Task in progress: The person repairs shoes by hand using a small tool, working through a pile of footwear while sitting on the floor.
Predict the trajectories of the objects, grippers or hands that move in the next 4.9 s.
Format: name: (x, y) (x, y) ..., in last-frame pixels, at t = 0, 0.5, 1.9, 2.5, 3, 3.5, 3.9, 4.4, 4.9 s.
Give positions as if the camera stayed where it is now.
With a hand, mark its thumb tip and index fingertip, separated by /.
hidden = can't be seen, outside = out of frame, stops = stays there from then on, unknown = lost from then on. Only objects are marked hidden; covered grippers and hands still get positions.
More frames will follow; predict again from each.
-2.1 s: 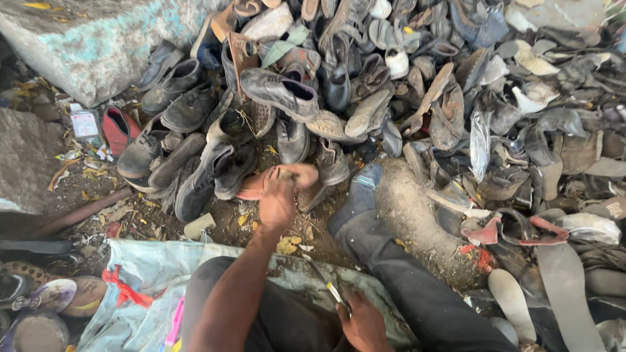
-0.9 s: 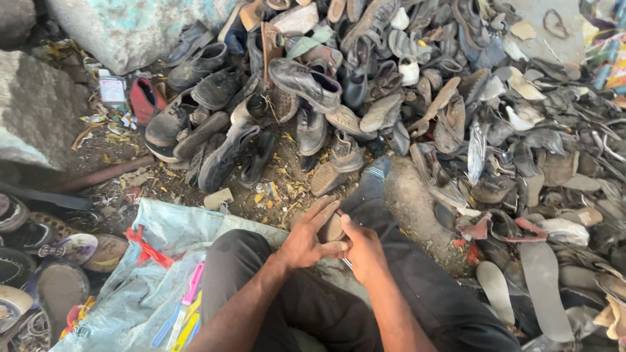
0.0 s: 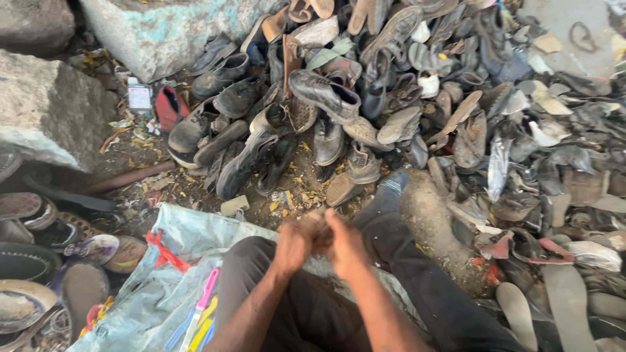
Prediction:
reddish-brown shoe: (319, 233) (293, 225) (340, 287) hidden hidden hidden hidden hidden hidden
brown shoe sole: hidden hidden (283, 215) (287, 202) (350, 268) (212, 212) (49, 184) stops
knife with yellow and white handle: (359, 271) (358, 269) (358, 269) (358, 269) (356, 270) (355, 270) (347, 257) (356, 255) (385, 273)
black lace-up shoe: (245, 167) (245, 167) (245, 167) (245, 167) (245, 167) (245, 167) (245, 167) (246, 160) (312, 224)
left hand: (313, 216)/(321, 217) (291, 220)/(293, 213) (241, 168)/(240, 183) (268, 179)/(268, 178) (323, 240)/(320, 231) (187, 223)/(187, 214) (222, 192)/(209, 186) (248, 175)/(234, 188) (324, 244)/(312, 229)
right hand: (327, 217)/(317, 227) (302, 220)/(291, 218) (352, 317)/(356, 326) (463, 333)/(472, 322) (377, 298)/(378, 302) (373, 289)/(378, 278) (359, 295)/(364, 280) (363, 290)/(364, 288) (384, 295)/(381, 296)

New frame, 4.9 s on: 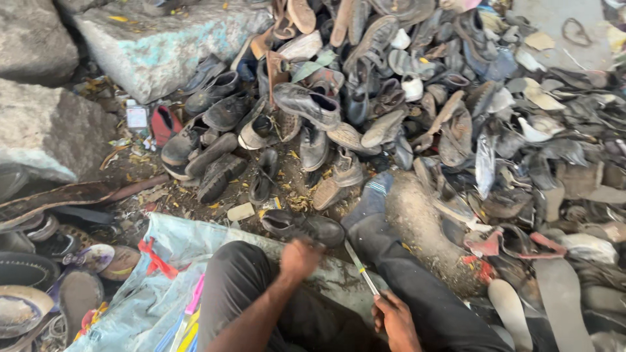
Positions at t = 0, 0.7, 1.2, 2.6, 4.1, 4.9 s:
knife with yellow and white handle: (362, 270) (367, 280) (340, 279) (320, 237) (328, 240) (332, 257)
black lace-up shoe: (303, 228) (316, 228) (316, 229) (312, 231) (320, 229) (314, 230)
right hand: (375, 297)/(372, 298) (359, 313)/(354, 301) (352, 296)/(346, 305) (324, 257)/(329, 251) (329, 268)/(333, 252) (333, 282)/(337, 268)

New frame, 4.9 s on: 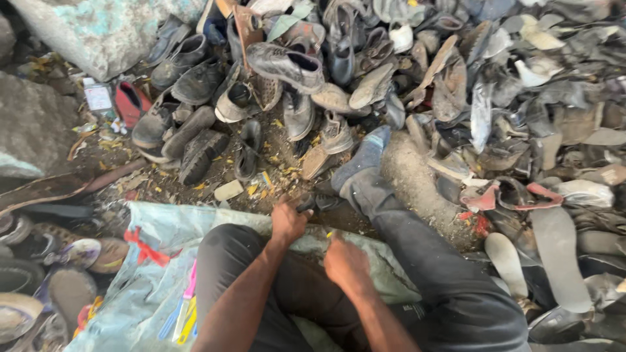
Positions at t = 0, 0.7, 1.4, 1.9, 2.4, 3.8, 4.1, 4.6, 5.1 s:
knife with yellow and white handle: (330, 235) (330, 247) (333, 243) (325, 234) (320, 253) (318, 262) (319, 251) (318, 259) (308, 270)
black lace-up shoe: (311, 202) (318, 199) (323, 203) (319, 203) (322, 206) (323, 213) (324, 215) stops
left hand: (311, 213)/(304, 198) (320, 217)/(316, 210) (319, 212)/(312, 213) (319, 213)/(312, 213) (320, 214)/(313, 211) (330, 214)/(330, 217) (328, 214)/(327, 217) (328, 215)/(327, 218) (323, 209)/(319, 213)
right hand: (335, 254)/(337, 239) (329, 254)/(331, 252) (330, 248)/(334, 232) (323, 242)/(320, 242) (318, 250)/(316, 247) (310, 270)/(312, 262) (314, 257)/(314, 263) (308, 269)/(305, 278) (299, 275)/(299, 278)

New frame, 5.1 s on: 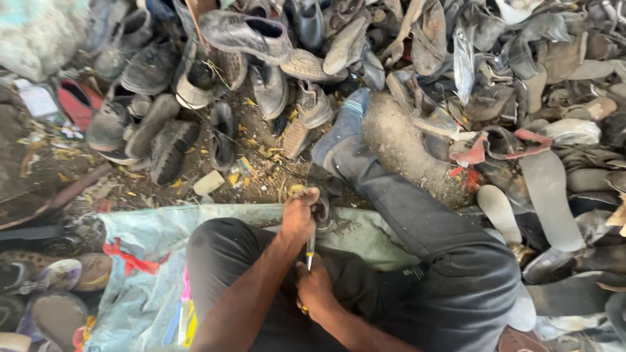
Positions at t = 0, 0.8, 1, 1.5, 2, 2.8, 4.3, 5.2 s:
knife with yellow and white handle: (309, 254) (334, 258) (350, 261) (351, 220) (341, 228) (346, 236) (342, 196) (340, 199)
black lace-up shoe: (321, 199) (327, 204) (317, 207) (306, 183) (307, 181) (312, 186) (299, 181) (303, 179)
left hand: (315, 192)/(312, 197) (316, 224)/(323, 219) (327, 244)/(332, 232) (350, 215)/(342, 200) (350, 208)/(341, 198) (331, 200)/(335, 193) (329, 172)/(321, 172) (329, 168)/(321, 167)
right hand: (301, 262)/(301, 264) (328, 266)/(330, 271) (345, 272)/(351, 261) (353, 224)/(354, 221) (339, 237)/(344, 238) (341, 240)/(346, 238) (344, 207)/(347, 198) (341, 210)/(343, 203)

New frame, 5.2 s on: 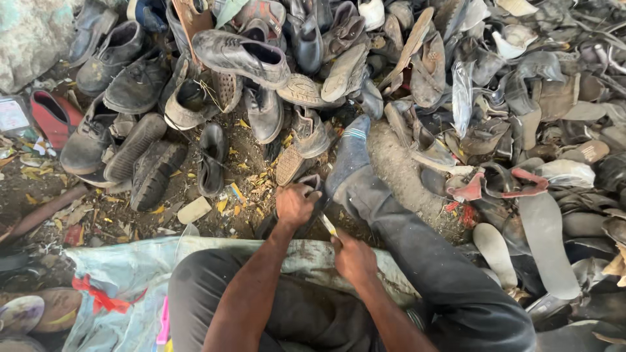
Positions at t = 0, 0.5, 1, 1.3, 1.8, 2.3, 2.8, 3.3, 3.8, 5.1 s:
knife with yellow and white handle: (332, 230) (325, 241) (338, 252) (337, 261) (347, 250) (335, 240) (334, 281) (324, 311) (319, 310) (320, 303)
black lace-up shoe: (292, 206) (295, 205) (290, 202) (309, 213) (309, 227) (308, 228) (312, 231) (311, 231) (311, 236) (293, 233)
left hand: (320, 196)/(311, 194) (316, 190)/(311, 189) (323, 192)/(318, 191) (331, 196)/(322, 198) (316, 200)/(308, 200) (317, 198)/(308, 198) (314, 193)/(307, 195) (312, 193)/(309, 195) (303, 193)/(305, 195) (298, 214)/(288, 207)
right hand: (332, 242)/(334, 233) (328, 253)/(332, 239) (341, 268)/(347, 252) (338, 271)/(341, 258) (349, 262)/(350, 247) (338, 252)/(337, 236) (336, 288)/(336, 274) (326, 319)/(328, 308) (317, 327)/(325, 304) (318, 325)/(325, 295)

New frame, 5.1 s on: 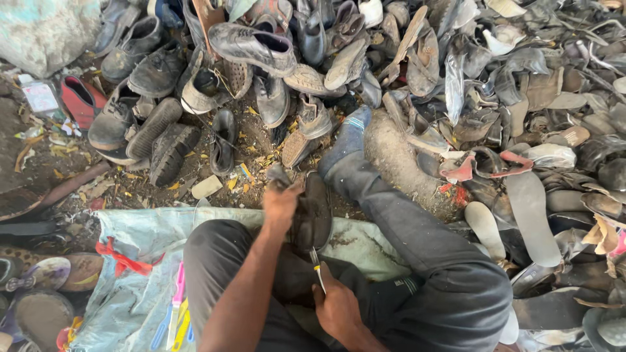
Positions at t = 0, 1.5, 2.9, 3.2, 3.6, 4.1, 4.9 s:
knife with yellow and white handle: (318, 268) (315, 189) (328, 234) (313, 213) (327, 223) (352, 261) (354, 254)
black lace-up shoe: (293, 207) (292, 188) (290, 201) (286, 200) (279, 215) (257, 225) (307, 181)
dark shoe sole: (316, 210) (311, 194) (322, 191) stops
left hand: (299, 189)/(289, 184) (293, 207)/(283, 213) (296, 223)/(290, 237) (293, 224)/(288, 237) (296, 237)/(293, 247) (275, 246)/(270, 258) (308, 218)/(305, 210)
right hand: (316, 287)/(323, 262) (323, 201)/(318, 184) (338, 243)/(330, 224) (331, 230)/(322, 213) (335, 235)/(331, 221) (360, 274)/(357, 258) (363, 260)/(358, 266)

